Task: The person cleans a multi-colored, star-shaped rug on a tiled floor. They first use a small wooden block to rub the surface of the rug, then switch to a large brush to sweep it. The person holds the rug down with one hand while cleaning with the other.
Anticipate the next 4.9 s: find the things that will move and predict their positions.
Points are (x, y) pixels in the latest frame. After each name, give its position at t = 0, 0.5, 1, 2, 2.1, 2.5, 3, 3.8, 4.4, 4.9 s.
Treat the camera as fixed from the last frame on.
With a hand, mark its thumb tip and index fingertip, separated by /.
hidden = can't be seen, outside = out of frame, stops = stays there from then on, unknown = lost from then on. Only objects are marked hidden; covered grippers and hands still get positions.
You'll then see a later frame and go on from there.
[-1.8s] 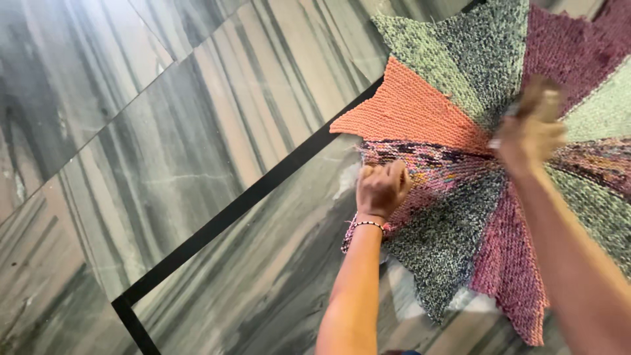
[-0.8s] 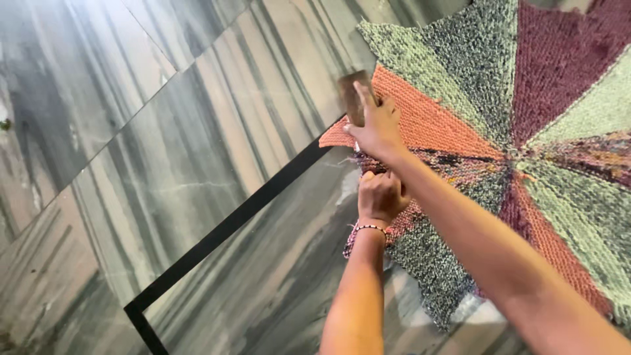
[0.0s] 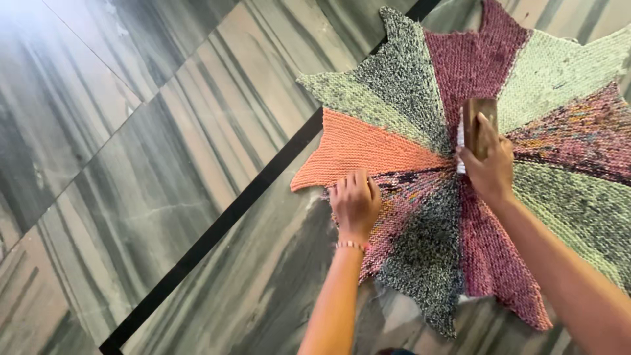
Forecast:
multi-colored star-shaped knitted rug: (461, 163) (440, 156) (448, 166) (446, 164) (451, 161) stops
small wooden block scrub brush: (478, 133) (393, 106) (389, 121) (386, 36) (386, 108) (443, 23) (463, 42) (515, 50) (555, 28) (455, 148)
left hand: (369, 180)/(365, 174) (367, 159)/(350, 136) (371, 170)/(352, 142) stops
right hand: (460, 153)/(486, 118) (404, 127)/(387, 102) (399, 145)/(376, 129) (414, 54)/(374, 43) (417, 116)/(370, 114) (447, 49)/(427, 30) (463, 64)/(448, 45) (506, 55)/(500, 45) (537, 44)/(533, 32) (448, 172)/(449, 150)

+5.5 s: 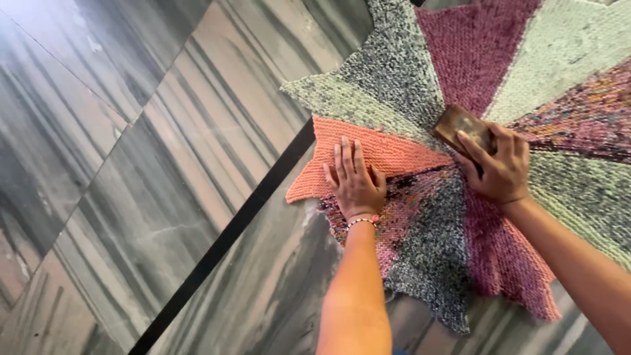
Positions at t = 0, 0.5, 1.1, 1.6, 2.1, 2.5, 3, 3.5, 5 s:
multi-colored star-shaped knitted rug: (461, 160) (455, 152) (434, 145) (471, 119) (468, 124) (470, 130) (455, 115) (465, 107) hidden
small wooden block scrub brush: (466, 132) (459, 130) (508, 119) outside outside outside (588, 201) outside outside
left hand: (375, 169)/(355, 141) (364, 161)/(344, 128) (365, 156)/(359, 128) (425, 129)/(395, 103) (424, 135)/(391, 109) (424, 141)/(392, 112) (459, 118)/(430, 90) (482, 149)/(465, 118) unknown
right hand: (458, 158)/(461, 135) (457, 156)/(455, 132) (495, 139)/(500, 124) outside outside (625, 179)/outside (577, 227)/(607, 188) outside outside

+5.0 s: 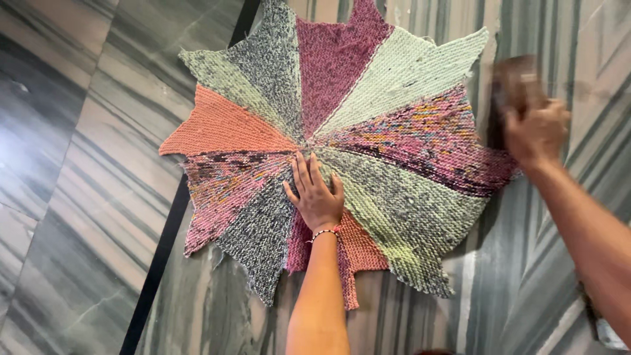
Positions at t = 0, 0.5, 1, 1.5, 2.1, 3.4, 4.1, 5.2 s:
multi-colored star-shaped knitted rug: hidden (305, 144) (304, 146) (318, 142) (320, 137) (327, 134) (332, 97) (338, 102)
small wooden block scrub brush: (517, 87) (408, 179) (444, 150) (515, 128) (419, 162) (368, 205) (325, 199) (401, 145)
right hand: (507, 108)/(534, 88) (409, 203)/(404, 180) (441, 173)/(435, 148) (498, 153)/(519, 120) (421, 191)/(420, 163) (366, 227)/(366, 202) (338, 217)/(323, 199) (390, 169)/(414, 141)

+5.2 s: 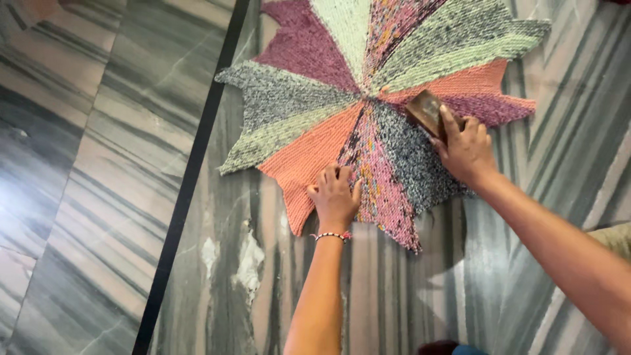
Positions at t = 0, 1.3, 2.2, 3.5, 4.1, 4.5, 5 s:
multi-colored star-shaped knitted rug: (367, 97) (375, 87) (380, 78) (389, 87) (375, 82) (359, 82) (350, 103)
small wooden block scrub brush: (434, 116) (429, 98) (529, 6) outside (610, 106) stops
large paintbrush with red handle: (615, 245) (615, 245) (615, 245) (615, 245) (615, 245) (601, 142) (413, 100)
left hand: (361, 182)/(350, 172) (364, 187)/(354, 172) (372, 182)/(363, 162) (437, 203)/(410, 160) (420, 200)/(406, 174) (402, 193)/(393, 173) (419, 206)/(413, 203)
right hand: (433, 142)/(444, 107) (410, 139)/(414, 103) (487, 101)/(509, 66) (561, 127)/(600, 102) (617, 271)/outside (620, 230)/outside (407, 65)/(420, 55)

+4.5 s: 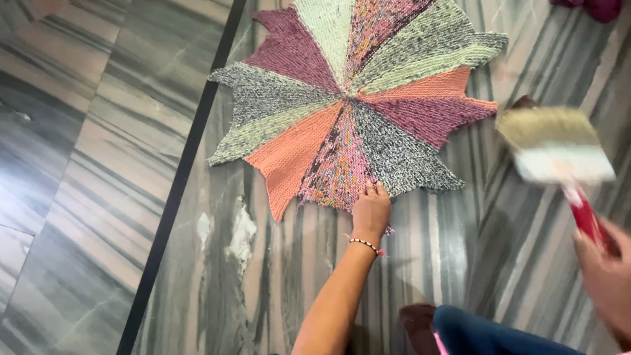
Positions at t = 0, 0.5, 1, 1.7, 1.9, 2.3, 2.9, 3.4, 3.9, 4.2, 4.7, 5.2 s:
multi-colored star-shaped knitted rug: (348, 96) (340, 114) (348, 109) (355, 114) (364, 108) (357, 107) (354, 117) (371, 123) (335, 152) (337, 154) (341, 155) (345, 150)
large paintbrush with red handle: (562, 161) (383, 109) (375, 117) (351, 120) (503, 101) (351, 107) (417, 82) (509, 85) (401, 145) (394, 159) (397, 134) (492, 121)
left hand: (383, 199)/(376, 180) (397, 212)/(393, 209) (337, 199)/(306, 150) (338, 202)/(310, 153) (343, 197)/(311, 152) (354, 169)/(314, 148) (359, 169)/(318, 145) (373, 191)/(341, 155) (328, 194)/(278, 172) (414, 223)/(362, 182) (421, 223)/(368, 182) (421, 222)/(362, 183)
right hand: (576, 242)/(589, 232) (378, 78)/(390, 71) (377, 100)/(381, 100) (362, 113)/(370, 119) (481, 89)/(490, 96) (364, 103)/(378, 109) (416, 63)/(416, 68) (487, 62)/(509, 71) (398, 131)/(401, 126) (368, 153)/(385, 148) (389, 133)/(389, 86) (491, 120)/(504, 82)

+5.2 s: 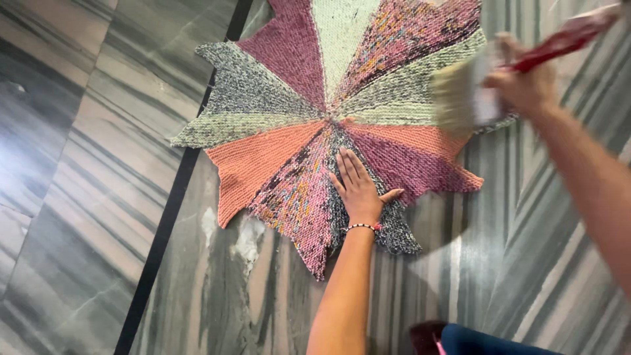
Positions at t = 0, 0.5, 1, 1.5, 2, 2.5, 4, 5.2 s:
multi-colored star-shaped knitted rug: (328, 116) (328, 115) (327, 118) (329, 117) (329, 115) (328, 103) (322, 105) (322, 111)
large paintbrush with red handle: (486, 87) (409, 119) (468, 65) (419, 95) (471, 81) (489, 103) (373, 59) (481, 52)
left hand: (404, 193)/(345, 153) (400, 195)/(346, 154) (403, 192)/(346, 152) (403, 192)/(350, 151) (404, 189)/(350, 150) (368, 172)/(340, 139) (363, 154)/(346, 133) (360, 155)/(346, 136)
right hand: (485, 86)/(504, 42) (410, 125)/(406, 85) (457, 69)/(481, 19) (416, 92)/(419, 56) (470, 89)/(466, 56) (480, 111)/(477, 63) (371, 65)/(374, 63) (489, 37)/(487, 42)

